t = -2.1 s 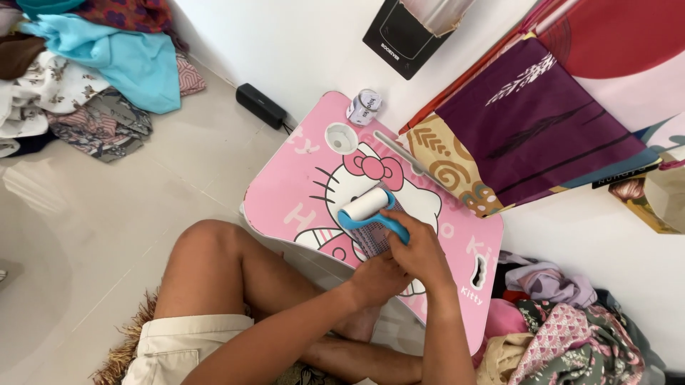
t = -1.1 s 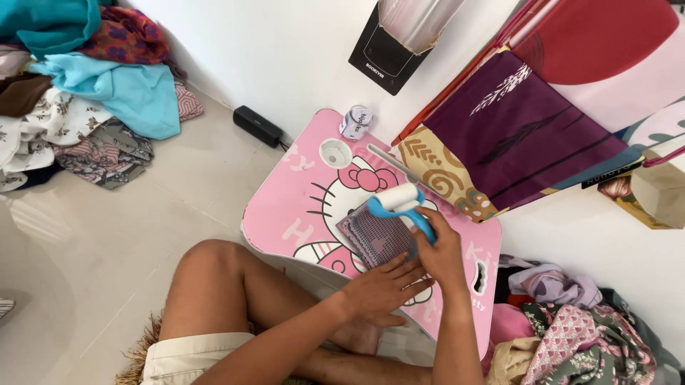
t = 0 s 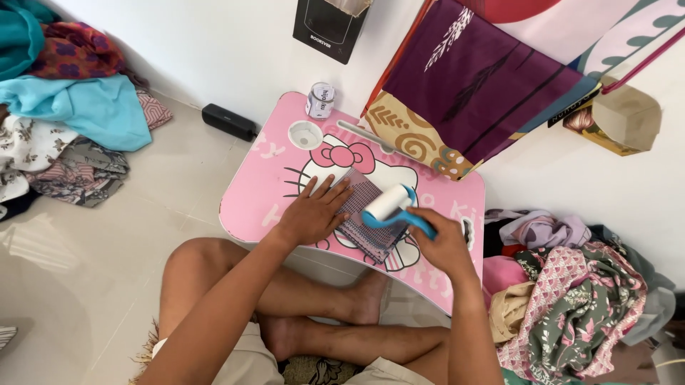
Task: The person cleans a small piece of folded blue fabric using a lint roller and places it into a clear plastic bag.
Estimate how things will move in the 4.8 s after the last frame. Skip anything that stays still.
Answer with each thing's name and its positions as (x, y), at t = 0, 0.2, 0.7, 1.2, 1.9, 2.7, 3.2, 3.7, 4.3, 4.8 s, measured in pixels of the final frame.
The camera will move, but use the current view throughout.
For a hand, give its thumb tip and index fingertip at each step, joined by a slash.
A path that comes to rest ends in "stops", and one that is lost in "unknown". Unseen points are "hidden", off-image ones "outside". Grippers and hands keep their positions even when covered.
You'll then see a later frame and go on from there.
blue lint roller: (391, 209) (387, 204) (386, 219) (389, 243) (395, 250) (382, 232) (397, 243) (401, 217) (458, 225) (370, 198)
left hand: (350, 215)/(352, 191) (350, 215)/(352, 190) (349, 215)/(351, 190) (347, 217)/(352, 188) (348, 217)/(351, 189) (350, 214)/(351, 190) (351, 215)/(351, 190) (350, 215)/(350, 190) (380, 258)/(386, 217) (389, 294)/(401, 245)
right hand: (412, 229)/(406, 212) (410, 224)/(405, 207) (409, 242)/(402, 224) (415, 268)/(408, 249) (420, 277)/(415, 257) (407, 254)/(398, 238) (425, 261)/(418, 245) (425, 236)/(419, 220) (469, 256)/(477, 237) (390, 215)/(382, 200)

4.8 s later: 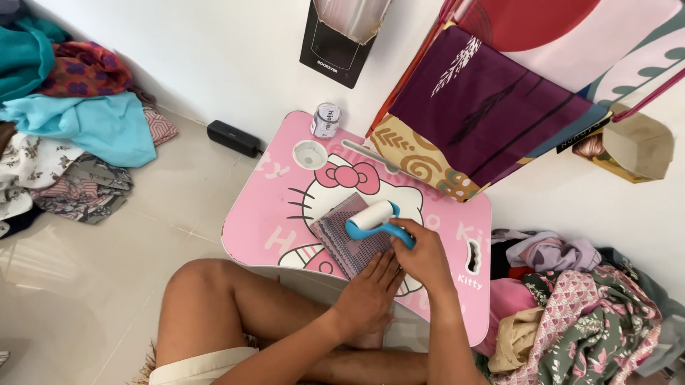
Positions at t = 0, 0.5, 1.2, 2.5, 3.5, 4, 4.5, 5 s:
blue lint roller: (375, 220) (368, 209) (331, 217) (368, 220) (432, 274) outside (637, 170) (637, 170)
left hand: (394, 318)/(406, 268) (391, 319)/(405, 269) (387, 308)/(393, 289) (395, 290)/(404, 270) (376, 298)/(365, 255) unknown
right hand: (395, 238)/(388, 222) (389, 231)/(384, 212) (350, 237)/(344, 218) (390, 236)/(382, 220) (451, 302)/(454, 281) (667, 197)/outside (650, 230)/(682, 214) (453, 274)/(440, 269)

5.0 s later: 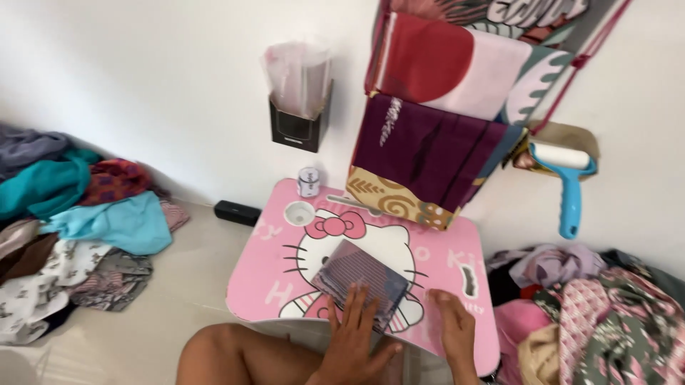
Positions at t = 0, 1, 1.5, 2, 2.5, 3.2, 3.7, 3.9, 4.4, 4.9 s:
folded blue patterned fabric: (361, 282) (361, 282) (361, 282) (361, 282) (361, 282) (370, 294) (359, 297) (359, 296) (364, 300) (365, 303)
white hijabku label: hidden hidden (313, 172) (310, 167) (357, 243) (369, 281) (365, 284) (366, 277) (367, 285) (367, 285)
left hand: (401, 346)/(380, 301) (308, 171)/(307, 174) (303, 168)/(311, 162) (300, 160)/(306, 154) (347, 240)/(352, 229) (353, 281)/(351, 268) (352, 333)/(349, 292) (346, 328)/(347, 293) (330, 309)/(344, 299) (330, 314)/(338, 301)
right hand: (442, 296)/(430, 295) (432, 298)/(426, 313) (431, 299)/(428, 316) (430, 297)/(429, 320) (428, 297)/(426, 317) (435, 294)/(433, 299) (368, 297)/(367, 280) (370, 288)/(368, 276) (380, 336)/(369, 307) (394, 328)/(385, 310)

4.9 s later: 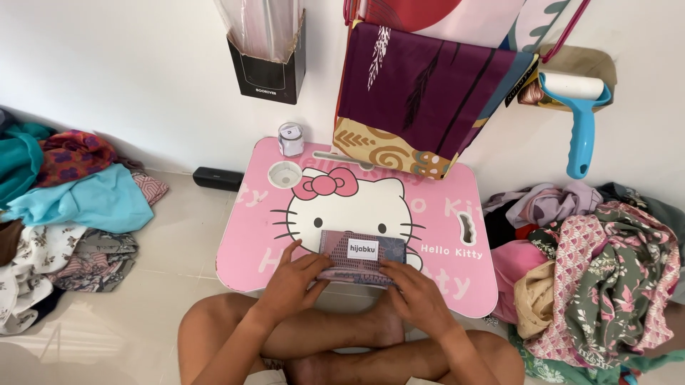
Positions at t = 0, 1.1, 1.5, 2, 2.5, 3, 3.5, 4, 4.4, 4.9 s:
folded blue patterned fabric: (362, 262) (361, 255) (359, 271) (354, 271) (354, 276) (356, 277) (370, 261) (369, 253) (369, 254) (378, 259)
left hand: (326, 279)/(332, 265) (334, 244)/(323, 236) (342, 239)/(327, 228) (362, 313)/(338, 294) (354, 311)/(342, 290) (361, 314)/(349, 275) (380, 290)/(374, 263) outside outside (335, 23)/(321, 41)
right hand: (392, 285)/(382, 269) (386, 260)/(385, 242) (378, 285)/(352, 250) (369, 291)/(351, 243) (346, 285)/(360, 245) (352, 289)/(363, 239) (368, 274)/(380, 232) (366, 274)/(382, 232) (368, 273)/(381, 231) (380, 271)/(386, 230)

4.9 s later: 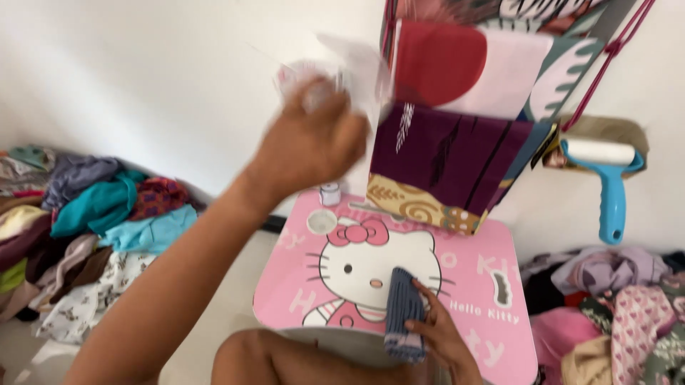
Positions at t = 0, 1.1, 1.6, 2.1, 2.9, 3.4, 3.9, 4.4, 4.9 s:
folded blue patterned fabric: (405, 312) (397, 311) (395, 331) outside outside outside outside outside outside
clear plastic bag: (342, 75) (346, 283) (343, 293) (354, 307) (362, 309) (364, 316) (370, 320) (381, 333) (384, 341)
left hand: (358, 118)/(346, 130) (347, 333)/(344, 307) (342, 343)/(342, 347) (367, 344)/(366, 350) (369, 349)/(364, 369) (378, 355)/(382, 356) (379, 359)/(379, 375) (387, 374)/(396, 377) (388, 368)/(392, 366)
right hand: (405, 324)/(413, 282) (402, 330)/(424, 295) (394, 345)/(423, 303) outside/(460, 356) outside/(417, 363) outside/(401, 365) stops

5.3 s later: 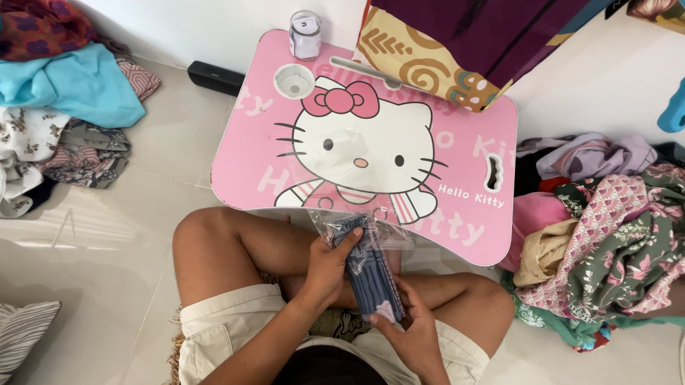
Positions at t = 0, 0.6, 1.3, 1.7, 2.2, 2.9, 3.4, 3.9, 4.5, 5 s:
folded blue patterned fabric: (367, 273) (380, 244) (372, 255) (372, 254) (375, 250) (366, 246) (367, 246) (363, 249) stops
clear plastic bag: (360, 222) (376, 230) (375, 245) (378, 246) (381, 252) (374, 258) (377, 257) (372, 262) stops
left hand: (360, 232)/(360, 233) (376, 255)/(374, 235) (358, 228)/(360, 216) (360, 228)/(374, 221) (353, 226)/(366, 226) (357, 219)/(360, 210) (355, 218)/(364, 218) (339, 208)/(359, 216) (349, 209)/(355, 219) (354, 214)/(352, 216)
right hand: (370, 316)/(392, 274) (393, 290)/(412, 263) (389, 298)/(404, 270) (381, 292)/(395, 264) (383, 291)/(399, 254) (391, 289)/(375, 277) (374, 300)/(402, 249) (379, 299)/(367, 285) (361, 302)/(371, 274) (363, 301)/(377, 261)

